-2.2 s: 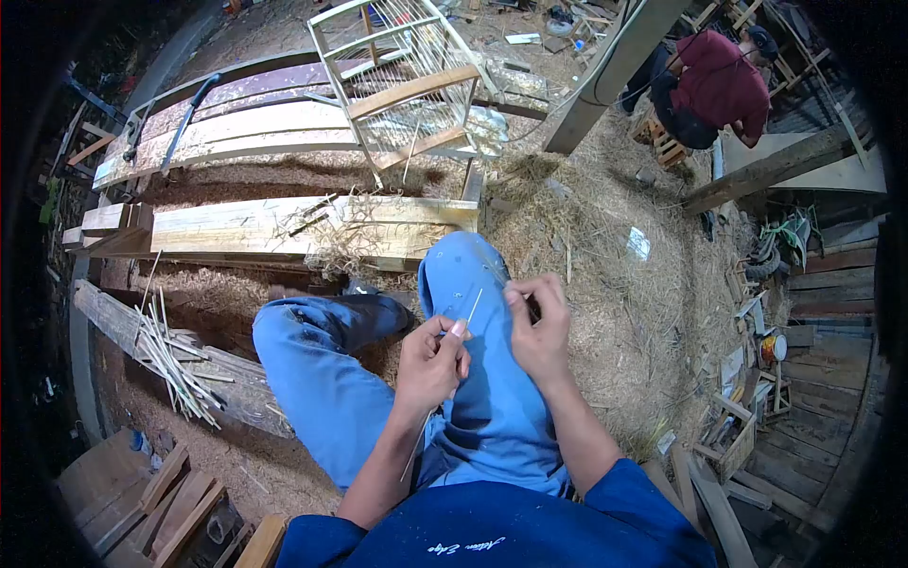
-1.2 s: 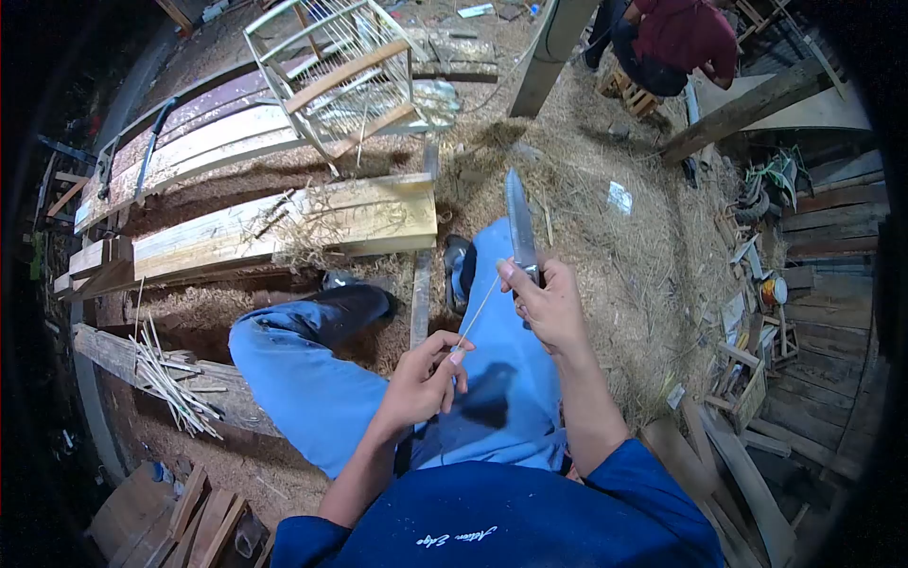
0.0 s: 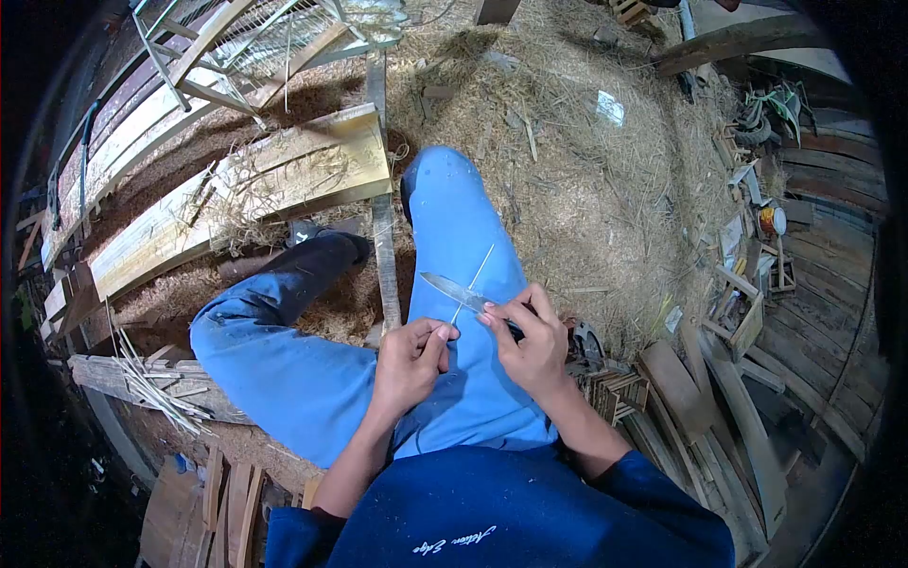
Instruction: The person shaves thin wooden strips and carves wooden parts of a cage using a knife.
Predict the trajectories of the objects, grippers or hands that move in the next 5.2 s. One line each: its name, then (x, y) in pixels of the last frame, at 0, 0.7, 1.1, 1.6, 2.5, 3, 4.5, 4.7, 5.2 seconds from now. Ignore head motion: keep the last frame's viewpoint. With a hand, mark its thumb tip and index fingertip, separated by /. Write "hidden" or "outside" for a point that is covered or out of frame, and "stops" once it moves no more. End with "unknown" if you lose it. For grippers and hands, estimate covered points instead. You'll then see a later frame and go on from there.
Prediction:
knife with dark handle: (471, 300) (481, 282) (476, 292) (484, 275) (481, 277) (468, 297) (505, 239) (506, 221) (470, 262)
thin wooden strip: (451, 324) (452, 319) (454, 319) (438, 360) (426, 376) (450, 322) (444, 349) (441, 346) (458, 295)
left hand: (444, 329)/(454, 338) (453, 320)/(461, 329) (461, 303)/(469, 317) (433, 356)/(443, 374) (426, 369)/(436, 384) (455, 312)/(464, 328) (452, 338)/(461, 339) (446, 341)/(455, 339) (449, 311)/(459, 321)
right hand: (487, 317)/(492, 309) (496, 302)/(500, 292) (492, 310)/(496, 301) (496, 290)/(502, 284) (492, 295)/(500, 289) (486, 314)/(492, 307) (491, 260)/(502, 269) (487, 251)/(493, 260) (500, 294)/(490, 269)

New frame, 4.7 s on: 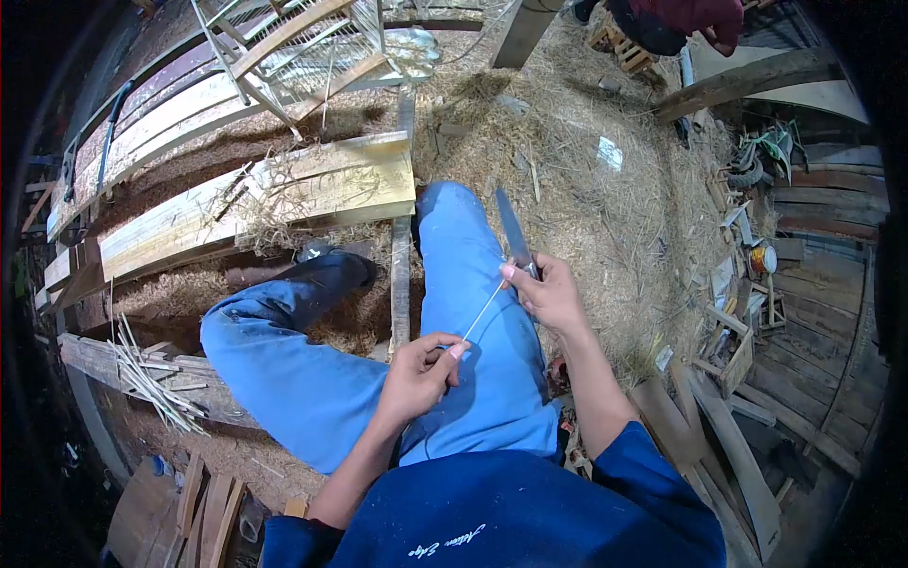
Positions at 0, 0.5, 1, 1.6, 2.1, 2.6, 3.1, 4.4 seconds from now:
knife with dark handle: (518, 244) (486, 277) (475, 310) (478, 297) (483, 302) (471, 306) (481, 298) (483, 304)
thin wooden strip: (454, 352) (471, 307) (472, 302) (468, 309) (467, 321) (470, 304) (460, 326) (471, 321)
left hand: (460, 346)/(467, 347) (463, 321)/(471, 331) (462, 318)/(470, 330) (462, 327)/(466, 334) (457, 340)/(460, 349) (467, 315)/(469, 323) (449, 350)/(452, 356) (461, 338)/(465, 350)
right hand: (500, 269)/(504, 279) (510, 307)/(502, 285) (498, 332)/(491, 316) (502, 313)/(495, 299) (504, 323)/(496, 303) (497, 329)/(487, 307) (502, 320)/(495, 300) (503, 325)/(496, 305)

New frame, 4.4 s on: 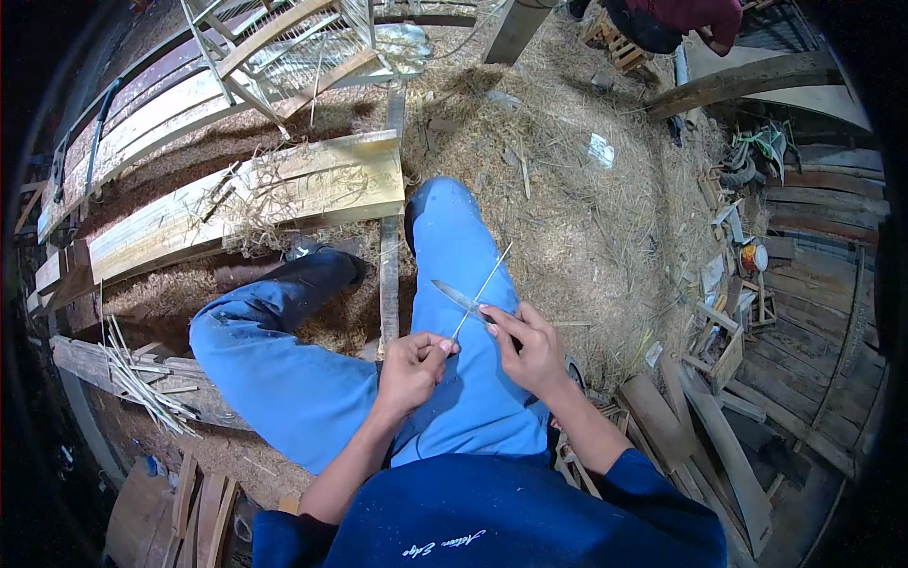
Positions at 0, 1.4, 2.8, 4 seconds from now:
knife with dark handle: (472, 307) (475, 304) (511, 195) (478, 208)
thin wooden strip: (461, 324) (454, 330) (374, 321) (275, 289)
left hand: (450, 341)/(455, 352) (439, 351)/(444, 365) (312, 358)/(320, 363) (249, 263)/(253, 239)
right hand: (493, 328)/(486, 308) (496, 324)/(491, 302) (475, 225)/(466, 244) (441, 241)/(429, 242)

